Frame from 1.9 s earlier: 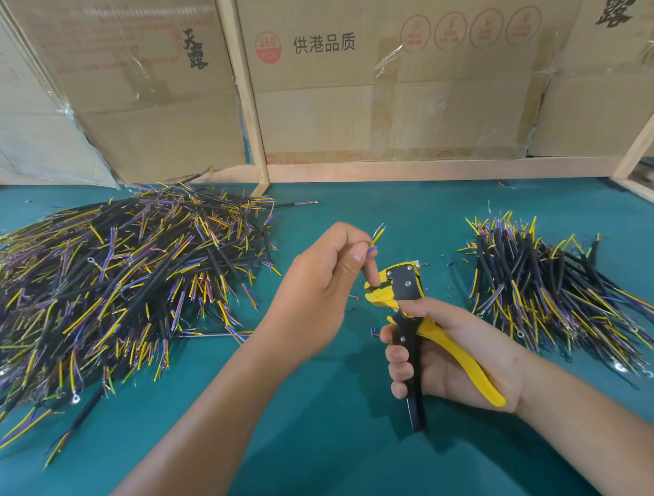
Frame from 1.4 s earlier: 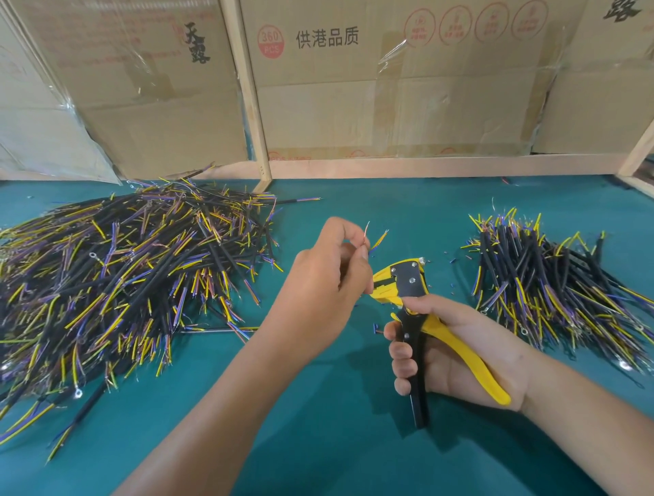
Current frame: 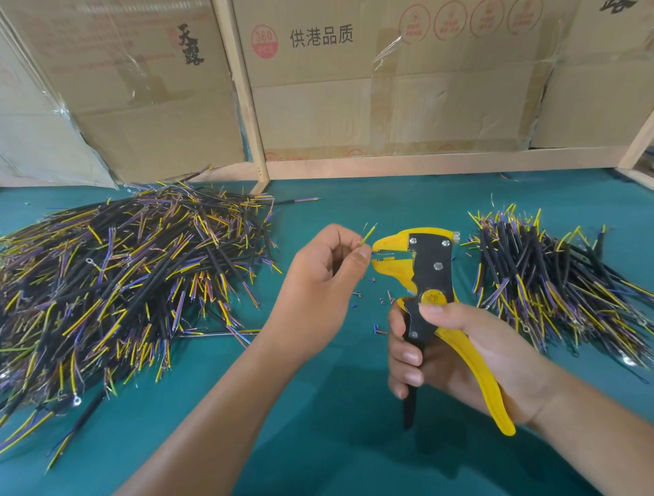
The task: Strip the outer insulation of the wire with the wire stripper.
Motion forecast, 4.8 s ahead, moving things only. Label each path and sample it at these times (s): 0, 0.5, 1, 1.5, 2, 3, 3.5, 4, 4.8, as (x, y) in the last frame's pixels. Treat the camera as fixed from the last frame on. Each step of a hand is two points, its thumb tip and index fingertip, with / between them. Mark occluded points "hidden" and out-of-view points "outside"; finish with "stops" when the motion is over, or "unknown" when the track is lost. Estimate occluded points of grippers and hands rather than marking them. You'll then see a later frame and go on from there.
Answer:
yellow and black wire stripper: (431, 300) (437, 300) (448, 287) (496, 250) (437, 290) (439, 299) (449, 288) (470, 272) (437, 286)
short black wire with colored leads: (337, 263) (342, 264) (345, 269) (322, 253) (337, 263) (346, 268) (354, 268) (322, 252) (335, 254)
left hand: (366, 244)/(363, 261) (362, 257)/(368, 263) (366, 255)/(367, 257) (338, 241)/(343, 241) (354, 262)/(369, 251) (367, 264)/(375, 256) (376, 267)/(381, 257) (331, 251)/(339, 241) (348, 244)/(360, 236)
right hand: (395, 307)/(380, 331) (400, 301)/(397, 335) (413, 290)/(431, 328) (456, 238)/(457, 267) (413, 301)/(392, 320) (408, 312)/(389, 333) (409, 293)/(409, 323) (428, 271)/(429, 302) (415, 292)/(393, 303)

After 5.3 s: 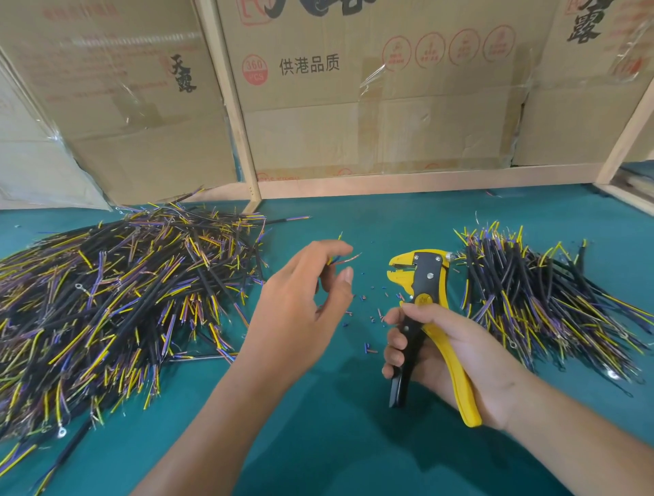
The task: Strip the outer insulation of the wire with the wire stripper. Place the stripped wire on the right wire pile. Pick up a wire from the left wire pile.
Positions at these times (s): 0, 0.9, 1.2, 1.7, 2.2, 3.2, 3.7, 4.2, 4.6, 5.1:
yellow and black wire stripper: (422, 305) (420, 307) (416, 312) (417, 319) (413, 316) (400, 319) stops
short black wire with colored leads: (323, 274) (314, 288) (316, 282) (449, 242) hidden hidden hidden hidden hidden hidden
short black wire with colored leads: hidden hidden hidden hidden hidden hidden hidden (243, 264) (305, 275) (318, 271)
left hand: (346, 267)/(351, 253) (336, 274)/(345, 242) (348, 262)/(350, 251) (487, 189)/(501, 191) (380, 213)/(378, 223) (203, 274)/(202, 266) (200, 278)/(189, 275) (245, 262)/(231, 242) (301, 268)/(303, 247) (320, 270)/(314, 258)
right hand: (397, 312)/(380, 322) (394, 312)/(379, 328) (390, 316)/(373, 333) (387, 323)/(379, 338) (397, 329)/(377, 334) (385, 332)/(367, 344) (385, 322)/(365, 342) (383, 331)/(361, 347) (383, 334)/(365, 344) (383, 325)/(363, 339)

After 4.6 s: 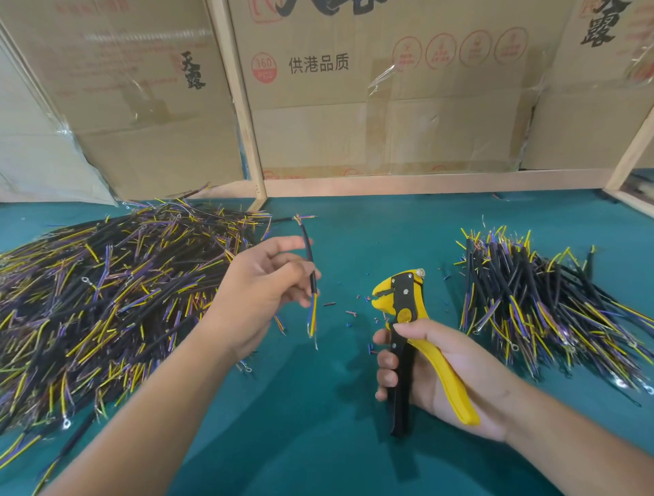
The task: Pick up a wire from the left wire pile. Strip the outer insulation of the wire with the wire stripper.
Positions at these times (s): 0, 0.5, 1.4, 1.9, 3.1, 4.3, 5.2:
yellow and black wire stripper: (405, 320) (405, 320) (406, 325) (406, 324) (410, 335) (422, 325) (429, 316)
short black wire with colored leads: (311, 274) (324, 271) (366, 309) (362, 308) (362, 302) (354, 330) (349, 328)
left hand: (307, 267)/(309, 246) (326, 269)/(321, 257) (372, 310)/(359, 300) (365, 306)/(355, 302) (365, 294)/(350, 281) (397, 340)/(373, 353) (379, 323)/(383, 340)
right hand: (389, 336)/(370, 345) (388, 326)/(368, 340) (380, 365)/(360, 348) (378, 370)/(364, 350) (378, 360)/(377, 368) (382, 352)/(382, 359) (397, 338)/(388, 339)

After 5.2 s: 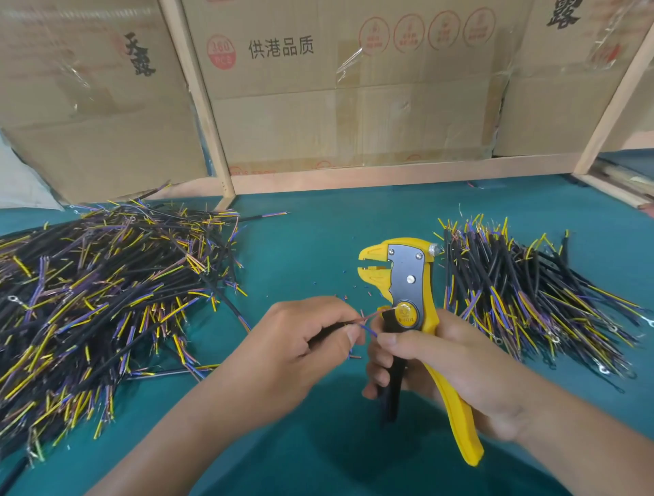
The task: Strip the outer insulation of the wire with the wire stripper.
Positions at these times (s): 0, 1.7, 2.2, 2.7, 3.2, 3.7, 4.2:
yellow and black wire stripper: (408, 316) (398, 332) (403, 329) (407, 325) (412, 321) (419, 317) hidden
short black wire with colored leads: (322, 335) (286, 302) (289, 302) (291, 302) (293, 302) (268, 285) hidden
left hand: (354, 328)/(359, 346) (321, 288)/(328, 302) unknown
right hand: (374, 343)/(365, 344) (359, 355)/(353, 368) unknown

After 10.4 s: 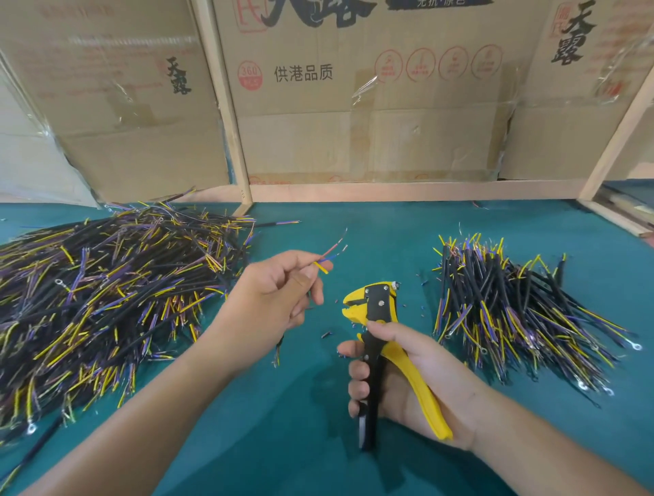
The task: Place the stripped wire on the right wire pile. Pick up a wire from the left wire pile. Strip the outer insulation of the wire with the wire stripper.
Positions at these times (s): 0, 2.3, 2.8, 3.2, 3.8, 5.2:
black wire with ring terminal: hidden (207, 327) (207, 324) (221, 320) (281, 326) (310, 312)
left hand: (309, 269)/(332, 271) (248, 304)/(243, 303) (214, 333)/(231, 322) (245, 316)/(241, 316) (300, 283)/(310, 283) (315, 314)/(328, 298)

